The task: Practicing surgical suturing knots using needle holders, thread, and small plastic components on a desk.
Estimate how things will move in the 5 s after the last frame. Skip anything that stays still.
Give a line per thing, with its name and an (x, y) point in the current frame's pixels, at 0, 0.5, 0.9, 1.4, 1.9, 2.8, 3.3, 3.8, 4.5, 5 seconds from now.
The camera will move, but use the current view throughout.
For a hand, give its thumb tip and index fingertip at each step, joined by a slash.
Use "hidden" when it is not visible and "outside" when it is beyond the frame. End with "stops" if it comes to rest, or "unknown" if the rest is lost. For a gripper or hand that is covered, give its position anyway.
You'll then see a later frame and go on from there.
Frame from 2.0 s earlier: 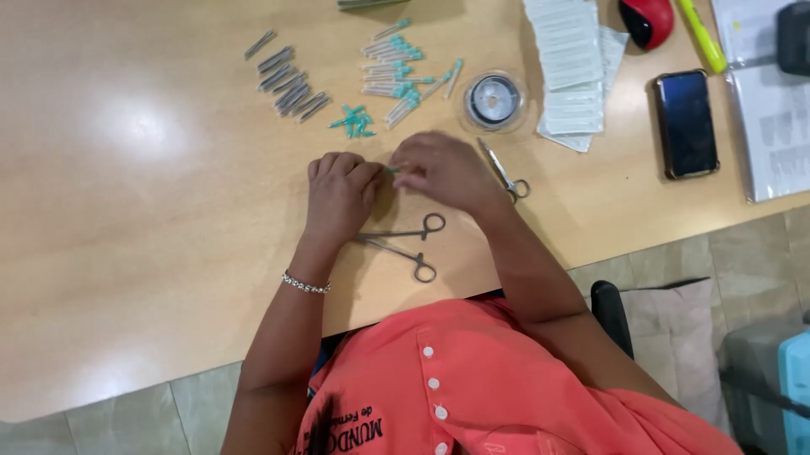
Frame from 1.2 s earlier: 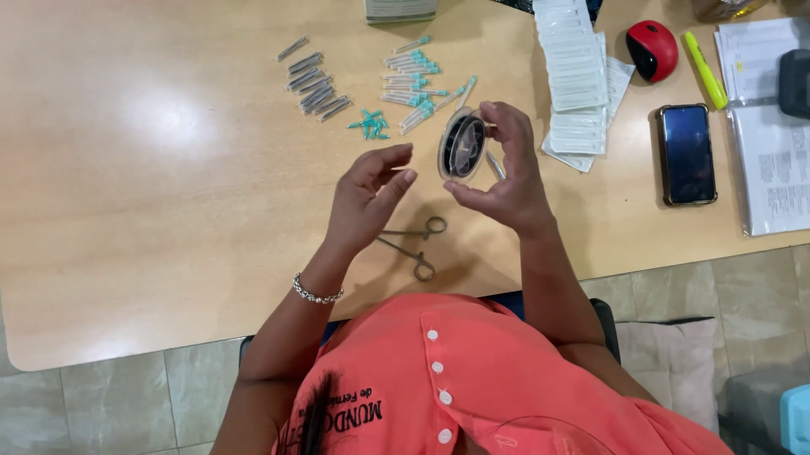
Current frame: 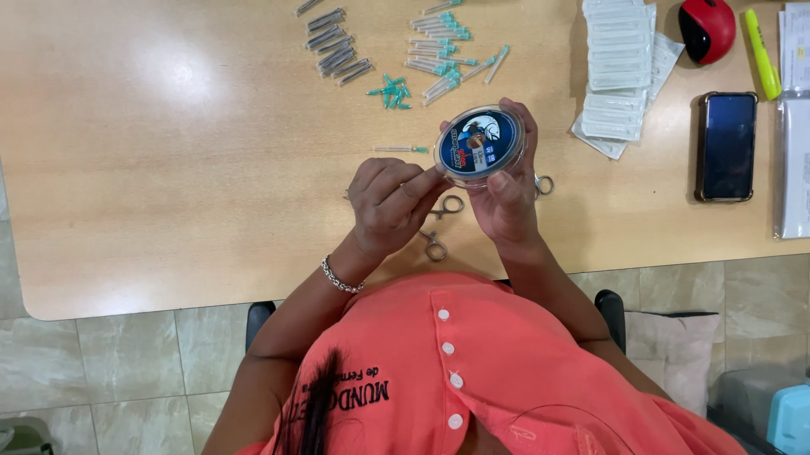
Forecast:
clear spool of black thread: (480, 145) (464, 162) (478, 148) (500, 123) (482, 137) (569, 118) (587, 118) (489, 160) (559, 81) (545, 75)
length of thin black thread: hidden hidden hidden hidden hidden (348, 143) (299, 181) (374, 165) (355, 152) (384, 152)
left hand: (444, 179)/(443, 167) (428, 182)/(428, 183) (388, 153)/(387, 155) (372, 150)/(366, 136) (431, 142)/(447, 136) (184, 121)/(175, 132) unknown
right hand: (493, 182)/(510, 105) (464, 179)/(489, 141) (483, 164)/(506, 142) (516, 135)/(519, 117) (500, 148)/(499, 132) (550, 136)/(536, 119) (559, 129)/(567, 128) (466, 176)/(478, 154) (537, 93)/(568, 85) (541, 77)/(571, 79)

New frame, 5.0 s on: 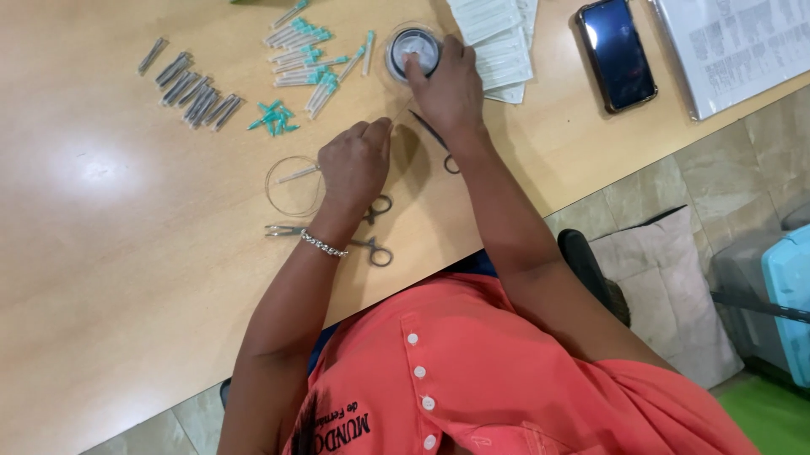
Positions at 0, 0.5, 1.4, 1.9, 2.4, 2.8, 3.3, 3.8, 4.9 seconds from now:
needle with green hub: (317, 174) (317, 174) (317, 174) (317, 174) (317, 174) (317, 174) hidden hidden (244, 142)
length of thin black thread: (286, 186) (287, 189) (284, 191) (309, 157) (309, 204) (378, 162) (382, 140) (365, 150) (350, 186)
left hand: (388, 125)/(385, 130) (386, 129)/(383, 125) (378, 131)/(376, 129) (276, 141)/(286, 132) (289, 165)/(293, 162) (282, 161)/(284, 171) (324, 162)/(320, 173) (294, 150)/(294, 149) (232, 141)/(237, 143)
right hand: (410, 55)/(442, 47) (460, 167)/(462, 143) (417, 157)/(421, 164) (407, 156)/(411, 150) (282, 167)/(291, 143) outside (417, 30)/(419, 24) (340, 87)/(338, 81) (304, 135)/(307, 131)

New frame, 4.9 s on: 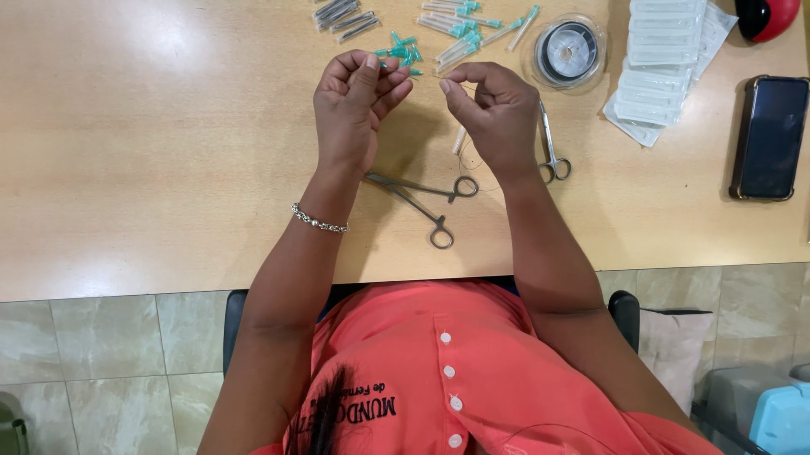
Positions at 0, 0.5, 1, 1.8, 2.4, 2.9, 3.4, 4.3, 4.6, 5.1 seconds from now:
needle with green hub: (385, 64) (375, 62) (373, 66) (375, 68) (368, 64) (369, 64) (351, 56) (439, 118) (434, 111) (433, 106)
length of thin black thread: (463, 157) (425, 87) (421, 91) (419, 92) (420, 91) (415, 91) (407, 86) (459, 157) (482, 74) (463, 156)
left hand: (372, 58)/(373, 62) (381, 64)/(373, 52) (382, 66)/(376, 49) (383, 71)/(378, 49) (375, 66)/(367, 44) (376, 68)/(363, 44) (358, 60)/(341, 34) (437, 126)/(421, 63) (438, 120)/(431, 99) (435, 114)/(436, 102)
right hand: (446, 84)/(450, 82) (439, 91)/(439, 96) (436, 94)/(435, 100) (426, 94)/(428, 99) (413, 105)/(425, 77) (418, 97)/(427, 104) (419, 99)/(427, 101) (435, 92)/(436, 101) (600, 16)/(593, 32) (458, 79)/(449, 68)

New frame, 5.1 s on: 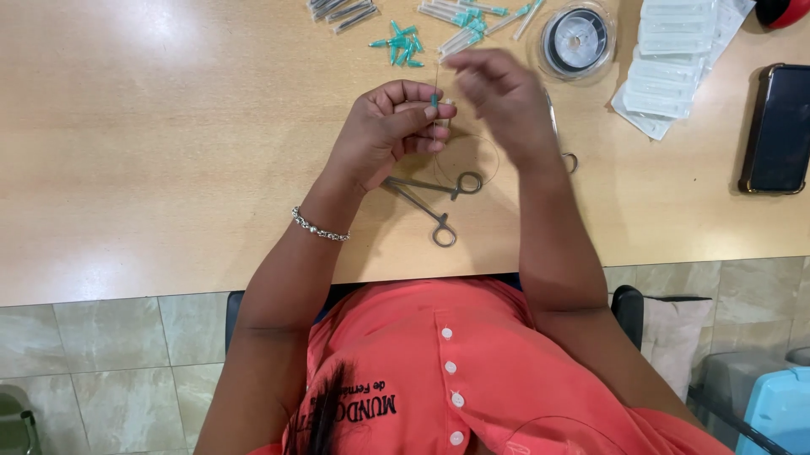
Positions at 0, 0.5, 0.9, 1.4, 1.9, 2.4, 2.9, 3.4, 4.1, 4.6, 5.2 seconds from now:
needle with green hub: (434, 102) (437, 106) (437, 113) (440, 111) (439, 110) (439, 109) (351, 57) (393, 76) (405, 75) (380, 59) (365, 48)
length of thin black thread: (466, 154) (492, 69) (485, 68) (478, 67) (477, 53) (451, 62) (433, 81) (424, 92) (430, 98) (422, 99) (403, 104)
left hand: (436, 111)/(437, 97) (439, 115)/(438, 100) (440, 117)/(441, 107) (441, 118)/(441, 103) (441, 118)/(441, 103) (439, 119)/(438, 102) (354, 60)/(346, 52) (393, 82)/(386, 69) (397, 77)/(397, 73) (374, 62)/(370, 60) (357, 53)/(353, 47)
right hand: (461, 74)/(450, 62) (605, 10)/(607, 28) (429, 99)/(431, 91) (539, 24)/(538, 36) (557, 18)/(554, 27) (550, 18)/(542, 21) (536, 69)/(566, 4) (432, 102)/(439, 75) (452, 102)/(470, 63) (462, 231)/(459, 190) (482, 226)/(473, 201)

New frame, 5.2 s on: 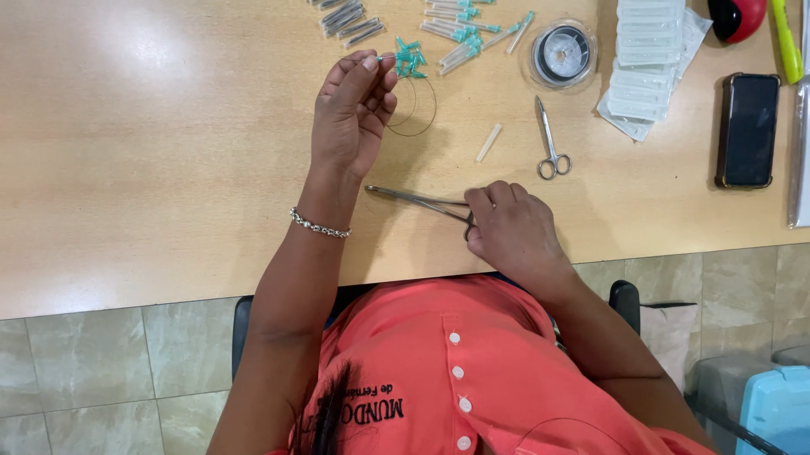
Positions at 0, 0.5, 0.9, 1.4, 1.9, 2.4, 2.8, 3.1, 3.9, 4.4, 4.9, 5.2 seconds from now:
steel needle holder forceps: (424, 202) (463, 158) (391, 118) (391, 114) (391, 115) (394, 114) (395, 110) (398, 109) (399, 107) (396, 108) (408, 119) (426, 178)
needle with green hub: (380, 58) (363, 48) (359, 52) (367, 54) (368, 55) (370, 53) (371, 53) (371, 53) (372, 55) (373, 53) (374, 55) (327, 34)
length of thin black thread: (414, 107) (403, 105) (401, 105) (404, 99) (405, 99) (406, 97) (406, 97) (408, 97) (410, 96) (398, 100) (339, 54) (372, 101)
left hand: (374, 61)/(369, 58) (356, 53)/(351, 51) (354, 58)/(348, 56) (361, 58)/(360, 58) (362, 59)/(358, 62) (364, 56)/(370, 59) (366, 57)/(376, 61) (366, 56)/(376, 60) (366, 56)/(381, 64) (368, 57)/(377, 65) (370, 60)/(382, 60) (321, 40)/(332, 38)
right hand: (486, 224)/(476, 200) (439, 230)/(461, 194) (385, 189)/(396, 181) (389, 187)/(406, 180) (383, 185)/(410, 178) (384, 181)/(411, 176) (386, 180)/(421, 173) (393, 180)/(423, 172) (407, 174)/(419, 184) (387, 168)/(422, 157) (394, 198)/(416, 173) (447, 231)/(459, 180)

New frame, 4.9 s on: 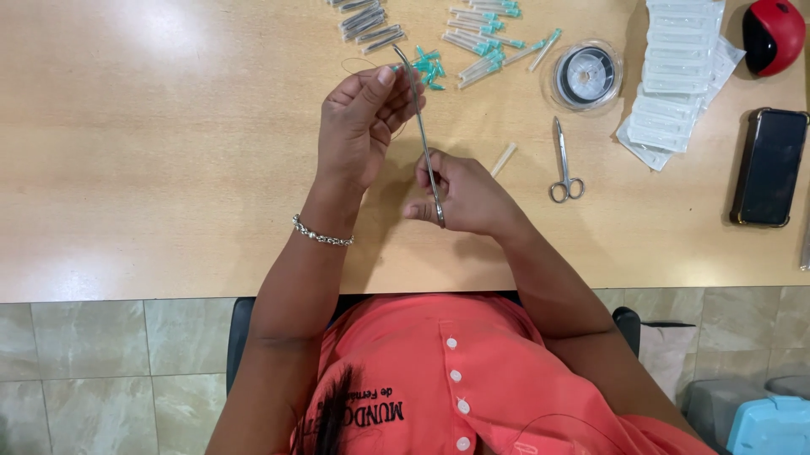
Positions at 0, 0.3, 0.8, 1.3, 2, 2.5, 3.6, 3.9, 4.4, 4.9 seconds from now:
steel needle holder forceps: (423, 134) (435, 192) (417, 214) (427, 213) stops
needle with green hub: (394, 68) (347, 44) (409, 79) (461, 134) hidden hidden (452, 103) stops
length of thin black thread: (358, 66) (387, 115) (352, 88) (384, 108) (510, 62) hidden hidden (515, 83) (508, 85) (499, 89)
left hand: (389, 75)/(401, 74) (340, 51)/(352, 48) (400, 85)/(410, 85) (450, 131)/(458, 137) (218, 36)/(227, 31) (402, 84)/(407, 72) (446, 118)/(445, 120) (456, 136)/(454, 133) stops
right hand: (402, 213)/(426, 188) (452, 248)/(469, 197) (456, 250)/(454, 201) (466, 139)/(472, 127) (805, 101)/outside (638, 42)/(653, 33) (483, 119)/(482, 118) (479, 106)/(462, 104) (471, 114)/(470, 121) (479, 104)/(471, 111)

